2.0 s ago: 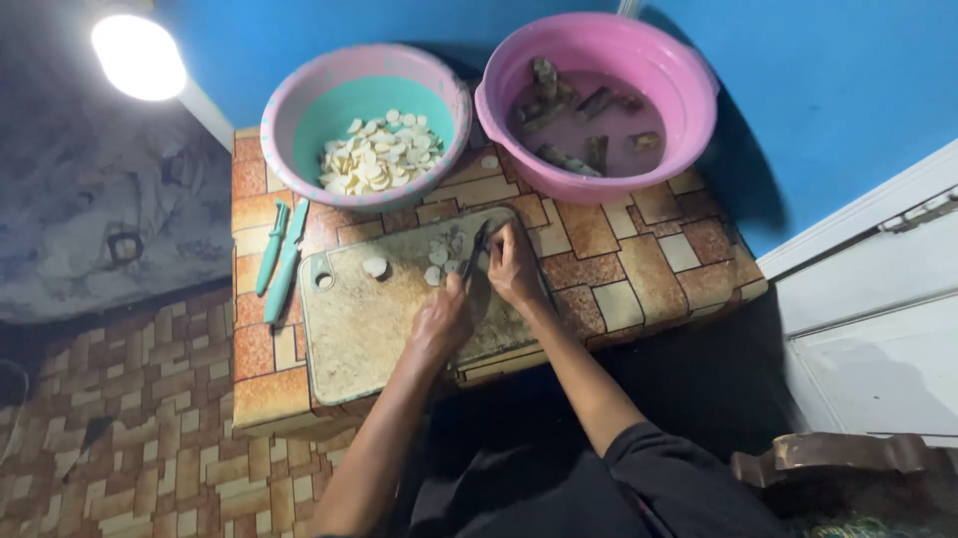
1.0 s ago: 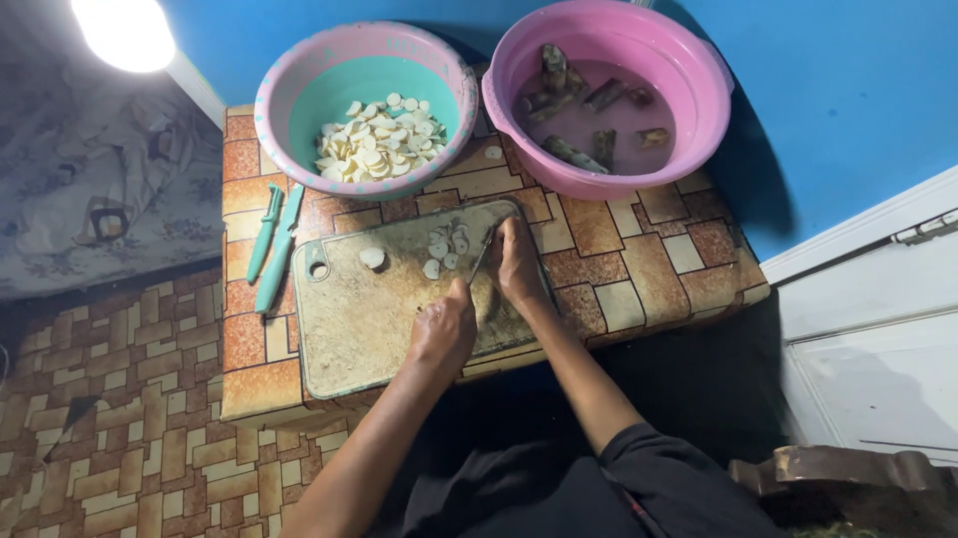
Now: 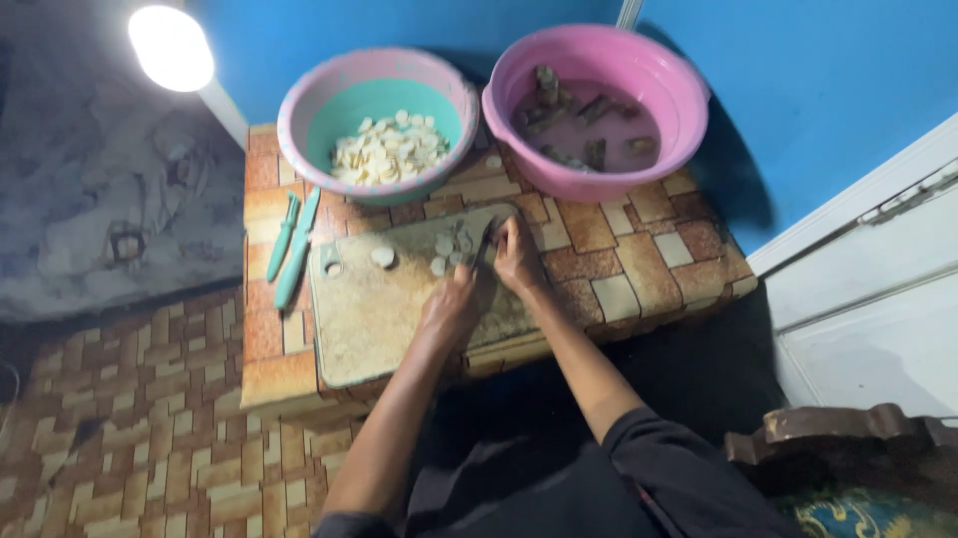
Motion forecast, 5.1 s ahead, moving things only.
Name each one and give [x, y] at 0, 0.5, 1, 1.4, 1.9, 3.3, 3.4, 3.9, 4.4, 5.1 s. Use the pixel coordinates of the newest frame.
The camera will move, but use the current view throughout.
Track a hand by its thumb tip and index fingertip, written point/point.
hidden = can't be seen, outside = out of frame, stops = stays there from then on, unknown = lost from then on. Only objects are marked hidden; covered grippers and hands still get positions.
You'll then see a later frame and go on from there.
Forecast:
large black-bladed knife: [477, 257] [475, 273] [478, 265] [483, 262] [484, 264] [432, 296] [428, 294] [376, 296] stops
short root stub: [498, 236] [497, 243] [498, 238] [499, 236] [499, 240] [482, 247] [487, 243] hidden hidden hidden
handful of white root slices: [452, 248] [452, 248] [452, 248] [452, 248] [452, 248] [452, 248] [452, 248] [452, 248] [438, 240] [453, 210]
left hand: [484, 289]/[469, 281] [466, 320]/[462, 307] [468, 307]/[465, 298] [486, 301]/[479, 289] [487, 307]/[479, 291] [435, 328]/[426, 303] [432, 325]/[422, 302] [386, 320]/[388, 315] [379, 317]/[378, 309] [383, 321]/[381, 308]
right hand: [504, 239]/[501, 236] [499, 237]/[501, 238] [497, 237]/[499, 237] [500, 238]/[500, 236] [497, 238]/[500, 236] [472, 252]/[481, 241] [480, 243]/[480, 238] [483, 244]/[480, 240] [408, 261]/[425, 235] [440, 170]/[448, 203]

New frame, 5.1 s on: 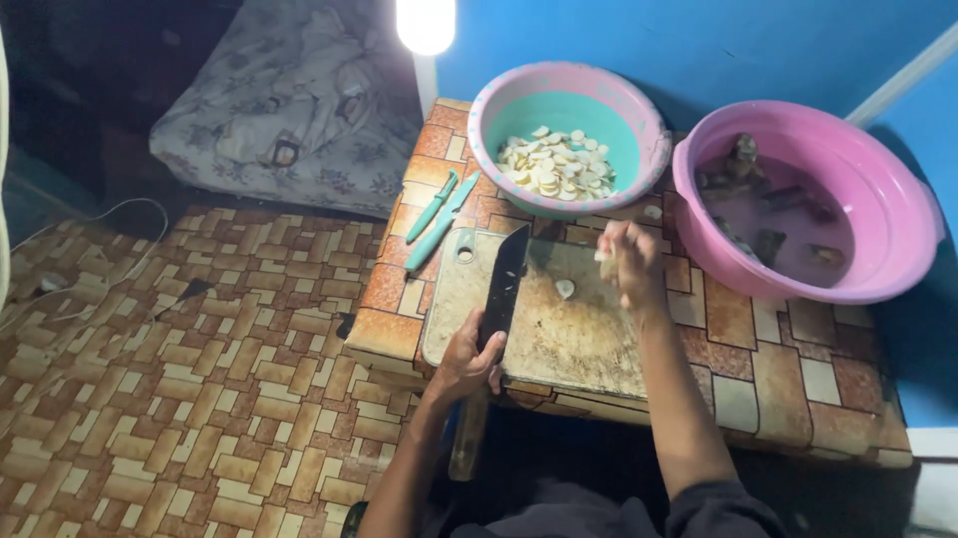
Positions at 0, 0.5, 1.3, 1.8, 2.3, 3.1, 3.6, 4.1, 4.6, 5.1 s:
handful of white root slices: [609, 256] [570, 151] hidden hidden hidden hidden hidden hidden hidden hidden
single white root slice: [564, 288] [564, 288] [585, 149] hidden hidden hidden hidden hidden hidden hidden
right hand: [617, 213]/[606, 245] [559, 151]/[564, 142] [600, 157]/[591, 141] [552, 199]/[541, 173] [587, 127]/[576, 128] [772, 233]/[777, 186] [779, 211]/[816, 160] [740, 185]/[748, 171] [778, 185]/[770, 190] [760, 173]/[771, 185]

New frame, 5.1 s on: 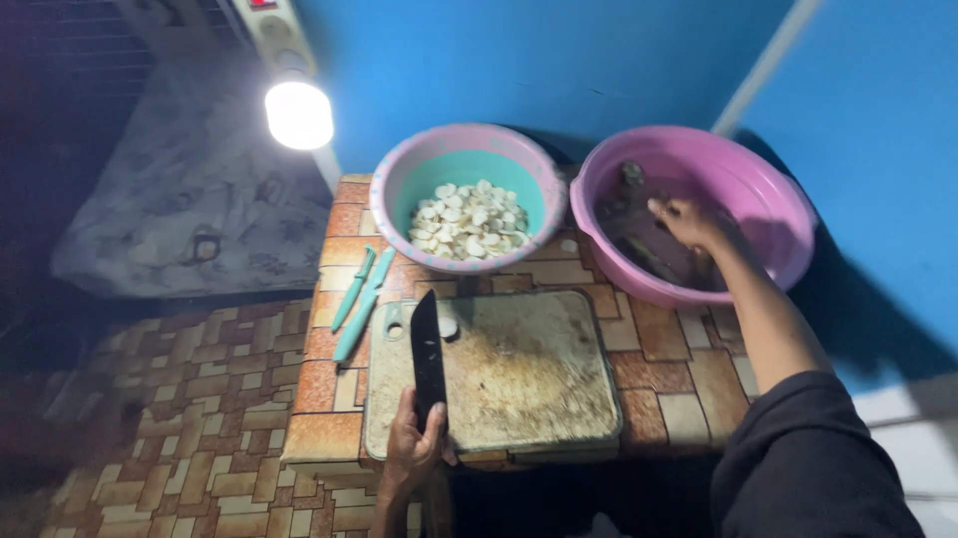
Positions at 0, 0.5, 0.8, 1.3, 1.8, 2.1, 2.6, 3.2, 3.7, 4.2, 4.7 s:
large black-bladed knife: [430, 374] [433, 380] [438, 384] [465, 390] [473, 393] [475, 384] [507, 388] [482, 399] [512, 382] [514, 381] [521, 358]
thick brown root piece: [663, 211] [706, 208] [702, 218] [543, 369] [542, 350] [544, 337] [556, 348] [545, 340] stops
left hand: [443, 405]/[439, 399] [446, 411]/[442, 408] [450, 415]/[445, 411] [468, 447]/[457, 424] [475, 453]/[465, 427] [481, 436]/[475, 422] [494, 450]/[495, 428] [472, 443]/[478, 439] [495, 433]/[494, 411] [505, 435]/[505, 424] [502, 395]/[515, 375]
right hand: [648, 198]/[663, 203] [692, 206]/[704, 193] [686, 219]/[700, 205] [536, 347]/[538, 341] [530, 354]/[539, 337] [540, 341]/[545, 323] [549, 362]/[574, 327] [546, 348]/[540, 327] [533, 339]/[545, 332] stops

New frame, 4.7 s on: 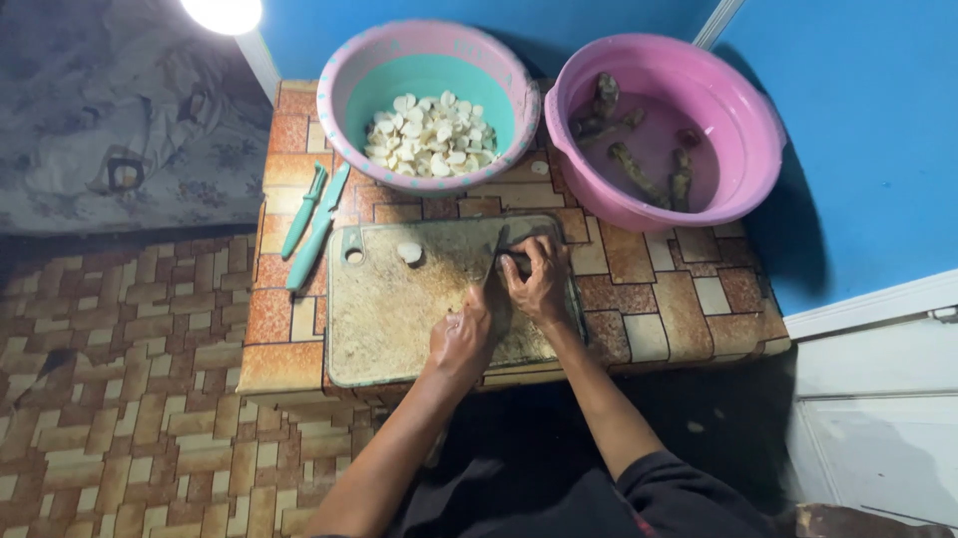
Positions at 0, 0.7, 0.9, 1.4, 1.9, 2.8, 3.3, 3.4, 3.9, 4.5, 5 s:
large black-bladed knife: [488, 278] [485, 299] [483, 283] [483, 276] [485, 276] [474, 310] [460, 315] [464, 313] [485, 303] [491, 282] [486, 295]
left hand: [469, 315]/[483, 296] [473, 358]/[476, 344] [468, 335]/[470, 324] [474, 339]/[470, 320] [479, 337]/[475, 307] [468, 373]/[468, 356] [444, 374]/[443, 349] [448, 373]/[453, 357] [473, 368]/[474, 348] [484, 333]/[479, 317] [473, 359]/[474, 342]

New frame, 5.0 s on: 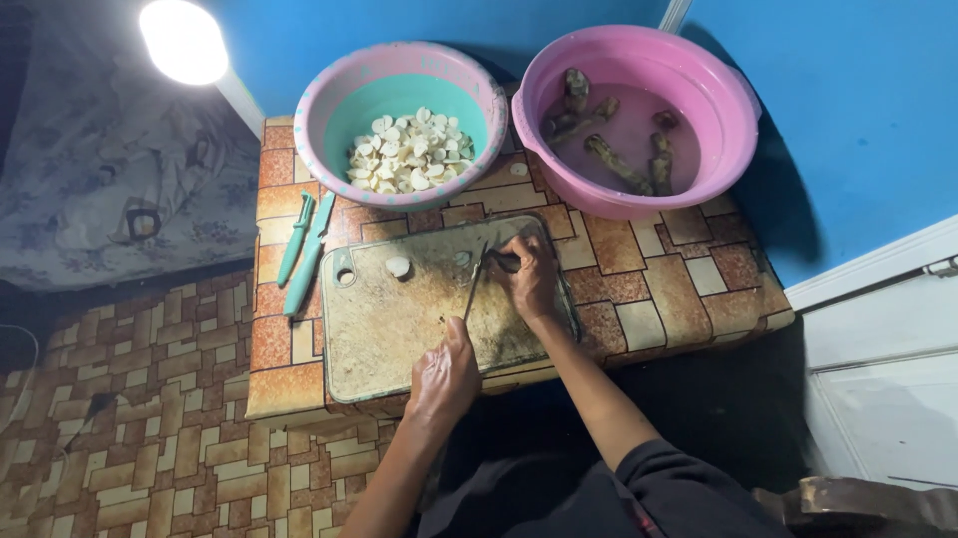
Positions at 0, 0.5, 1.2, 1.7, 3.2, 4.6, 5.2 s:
large black-bladed knife: [470, 297] [476, 285] [470, 297] [474, 284] [482, 287] [483, 273] [479, 294]
left hand: [464, 361]/[463, 344] [473, 344]/[470, 329] [458, 362]/[461, 345] [462, 337]/[460, 321] [473, 345]/[477, 338] [475, 321]/[473, 314] [468, 361]/[470, 342]

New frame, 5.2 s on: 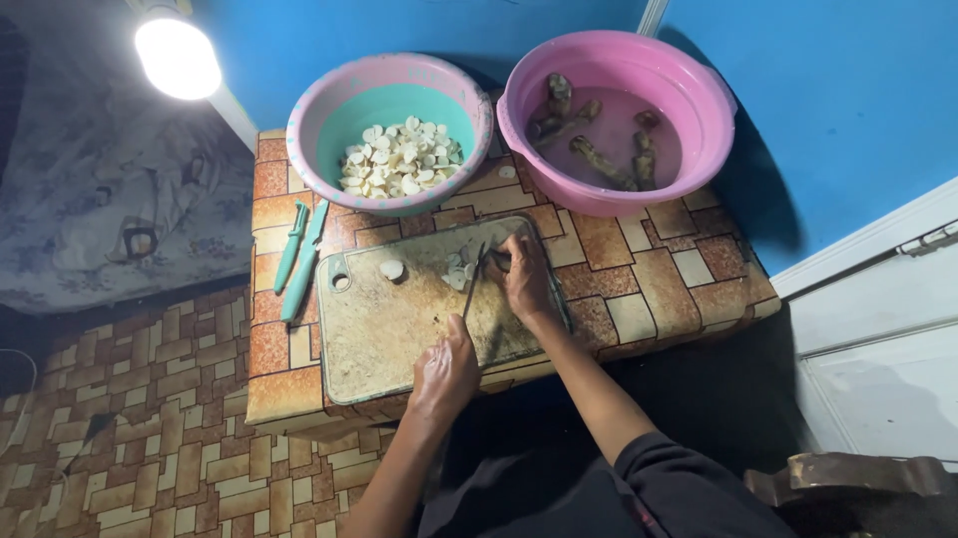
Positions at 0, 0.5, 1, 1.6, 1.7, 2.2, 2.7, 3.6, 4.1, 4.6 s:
large black-bladed knife: [470, 294] [477, 281] [468, 293] [476, 281] [479, 276] [475, 280] [476, 300] [472, 298] [475, 295] [483, 272]
left hand: [461, 360]/[463, 342] [471, 334]/[462, 313] [457, 352]/[457, 339] [461, 338]/[455, 306] [466, 329]/[459, 304] [466, 330]/[461, 315] [465, 356]/[465, 345] [461, 357]/[463, 347] [459, 351]/[461, 339] [476, 324]/[472, 311]

